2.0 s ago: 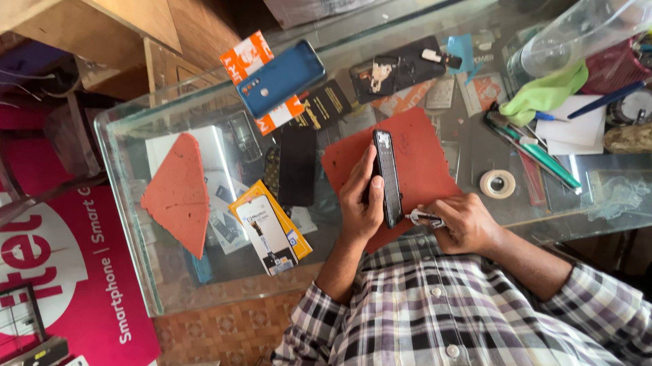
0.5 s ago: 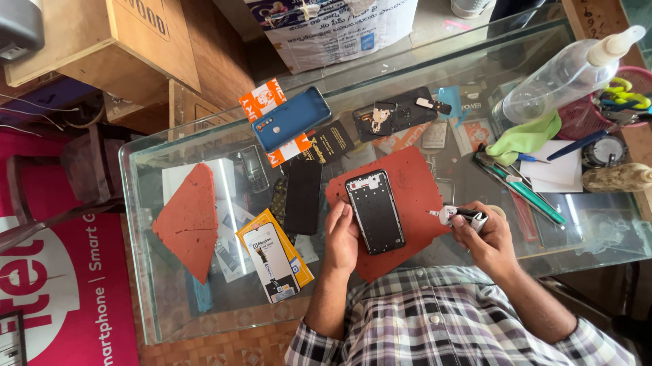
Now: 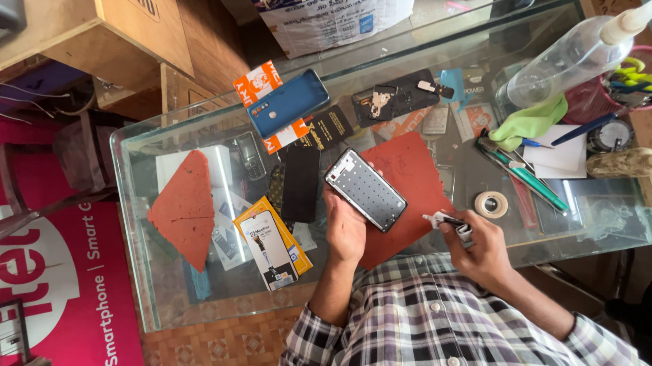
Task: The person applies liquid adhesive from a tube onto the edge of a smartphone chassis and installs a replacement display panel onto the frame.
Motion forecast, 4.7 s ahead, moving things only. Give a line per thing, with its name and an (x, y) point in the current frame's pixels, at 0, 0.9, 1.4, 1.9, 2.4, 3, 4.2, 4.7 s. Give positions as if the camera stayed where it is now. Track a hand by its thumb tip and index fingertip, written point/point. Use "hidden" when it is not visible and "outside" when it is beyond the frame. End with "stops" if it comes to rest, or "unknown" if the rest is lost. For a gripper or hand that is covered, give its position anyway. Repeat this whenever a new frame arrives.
adhesive tube: (451, 225) (429, 219) stops
left hand: (331, 199)/(339, 161) (347, 215)/(354, 177) (349, 217)/(354, 179) (350, 215)/(353, 181) (351, 215)/(350, 177) stops
right hand: (444, 224)/(447, 217) (424, 223)/(428, 211) (427, 223)/(429, 212) (427, 222)/(430, 211) (430, 221)/(431, 208) (431, 220)/(433, 208) (432, 224)/(427, 216) (433, 225)/(430, 211)

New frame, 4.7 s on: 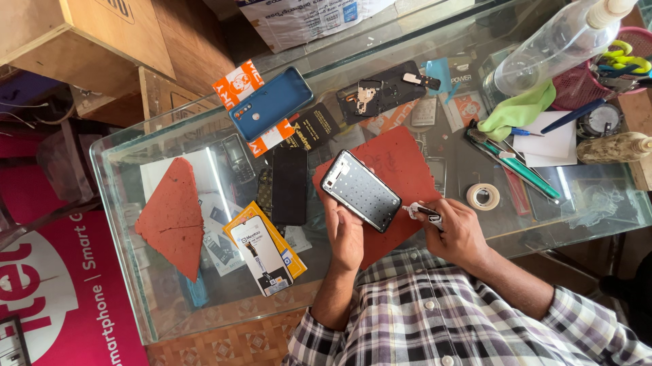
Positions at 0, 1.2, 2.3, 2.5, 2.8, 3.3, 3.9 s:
black smartphone chassis: (361, 191) (363, 203) (367, 204) (367, 204) (367, 204) (364, 207) (348, 199)
adhesive tube: (426, 213) (482, 185) (442, 177) stops
left hand: (339, 212)/(338, 175) (335, 190)/(340, 172) (321, 216)/(320, 200) (318, 244)/(329, 234) (325, 260)/(339, 242) (323, 248)/(352, 238) (306, 232)/(307, 206)
right hand: (426, 218)/(422, 204) (479, 191)/(479, 182) (463, 200)/(462, 173) (447, 208)/(439, 177) (401, 191)/(393, 152) (374, 188)/(374, 156) (441, 189)/(435, 158)

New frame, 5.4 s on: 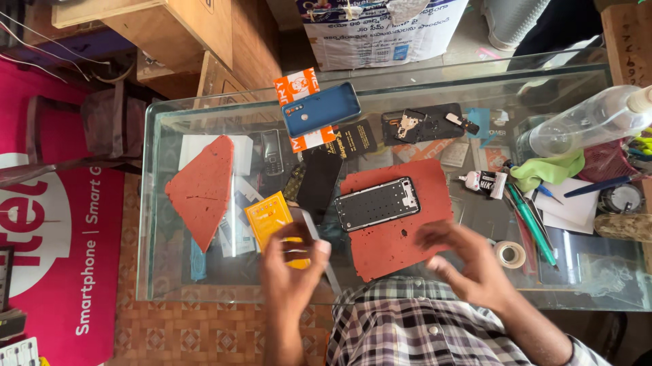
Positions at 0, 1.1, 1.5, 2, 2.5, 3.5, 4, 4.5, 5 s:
black smartphone chassis: (377, 204) (377, 204) (385, 193) (396, 189) (393, 198) (402, 232) (414, 233) (428, 237) (432, 238)
replacement display panel: (320, 251) (456, 204) (467, 200) (510, 189) (527, 196) (491, 261) (487, 245) (472, 226) (477, 225)
left hand: (324, 245)/(302, 228) (332, 222)/(339, 217) (355, 218)/(360, 192) (399, 218)/(380, 184) (391, 213)/(366, 177) (389, 262)/(371, 208) (403, 262)/(383, 201) (421, 264)/(400, 206) (427, 267)/(405, 210)
right hand: (425, 263)/(419, 233) (481, 199)/(440, 198) (495, 196)/(456, 185) (541, 201)/(499, 175) (542, 223)/(518, 178) (501, 312)/(504, 225) (505, 296)/(499, 216) (491, 275)/(482, 193) (490, 278)/(484, 199)

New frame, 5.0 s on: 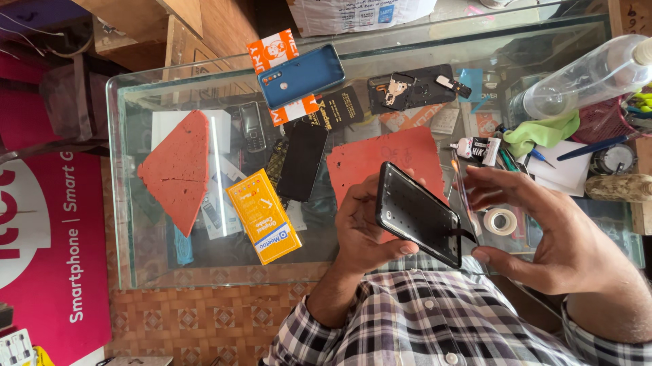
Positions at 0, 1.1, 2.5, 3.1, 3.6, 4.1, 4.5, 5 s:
black smartphone chassis: (419, 216) (426, 212) (428, 207) (433, 212) (432, 212) (429, 213) (432, 211) (435, 213)
replacement display panel: (466, 200) (453, 204) (459, 205) (457, 199) (455, 204) (448, 209) (449, 213) (451, 215)
left hand: (413, 247)/(389, 188) (424, 247)/(399, 184) (426, 241)/(398, 175) (434, 247)/(408, 184) (434, 243)/(409, 183) (438, 248)/(410, 184) (443, 254)/(418, 183) (446, 256)/(422, 186)
right hand: (478, 255)/(473, 172) (466, 254)/(457, 163) (475, 256)/(467, 166) (473, 252)/(465, 158) (465, 255)/(460, 162) (462, 265)/(453, 175) (457, 267)/(449, 186) (458, 265)/(452, 187)

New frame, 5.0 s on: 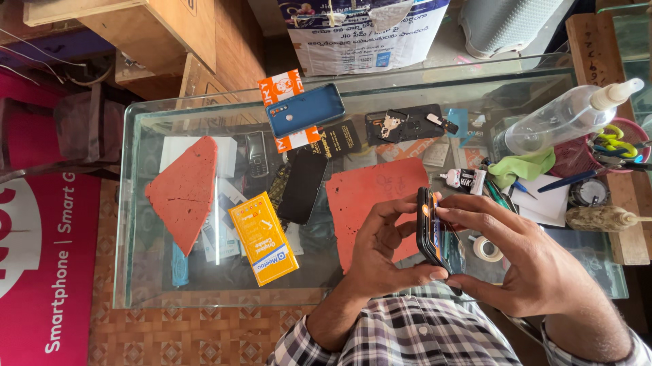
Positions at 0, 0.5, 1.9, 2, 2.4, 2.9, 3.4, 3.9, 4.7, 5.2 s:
black smartphone chassis: (427, 236) (429, 239) (440, 249) (441, 250) (438, 247) (437, 249) (412, 231) stops
replacement display panel: (441, 234) (444, 238) (451, 249) (452, 250) (448, 248) (442, 247) (412, 229) stops
left hand: (438, 274)/(414, 208) (439, 278)/(419, 217) (441, 294)/(431, 234) (443, 293)/(433, 233) (441, 290)/(427, 228) (428, 273)/(411, 215) (374, 215)/(396, 186) (379, 214)/(392, 179) (368, 210)/(420, 193) (378, 212)/(397, 187)
right hand: (448, 282)/(441, 209) (450, 287)/(443, 217) (456, 300)/(447, 225) (455, 302)/(448, 226) (452, 298)/(445, 224) (444, 296)/(435, 210) (444, 305)/(454, 260) (439, 284)/(454, 273) (455, 274)/(471, 256) (441, 275)/(453, 259)

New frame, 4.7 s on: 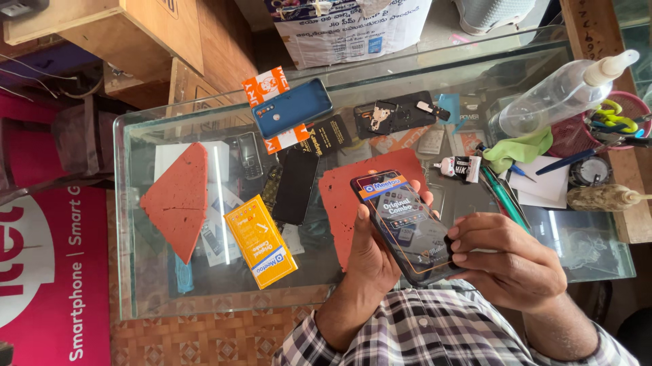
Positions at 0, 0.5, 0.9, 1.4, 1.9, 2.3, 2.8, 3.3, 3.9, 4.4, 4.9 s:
black smartphone chassis: (407, 228) (404, 225) (401, 221) (403, 222) (412, 224) (402, 217) (407, 239) (423, 255) (430, 261) (440, 256) (439, 256)
replacement display panel: (407, 226) (405, 223) (402, 219) (405, 220) (414, 221) (403, 215) (410, 244) (424, 261) (433, 264) (441, 258) (440, 258)
left hand: (356, 210)/(411, 186) (366, 211)/(387, 183) (368, 213)/(370, 179) (394, 231)/(369, 192) (413, 245)/(380, 194) (382, 230)/(367, 187) (409, 245)/(403, 228) (428, 269)/(416, 250) (440, 265)/(429, 251) (438, 263)/(433, 247) (442, 265)/(436, 243)
right hand: (447, 271)/(463, 252) (433, 272)/(443, 256) (439, 265)/(443, 251) (446, 273)/(436, 250) (452, 278)/(427, 242) (426, 273)/(426, 258) (448, 250)/(497, 186) (446, 259)/(493, 202) (463, 269)/(488, 220) (429, 280)/(474, 213) (428, 281)/(468, 211)

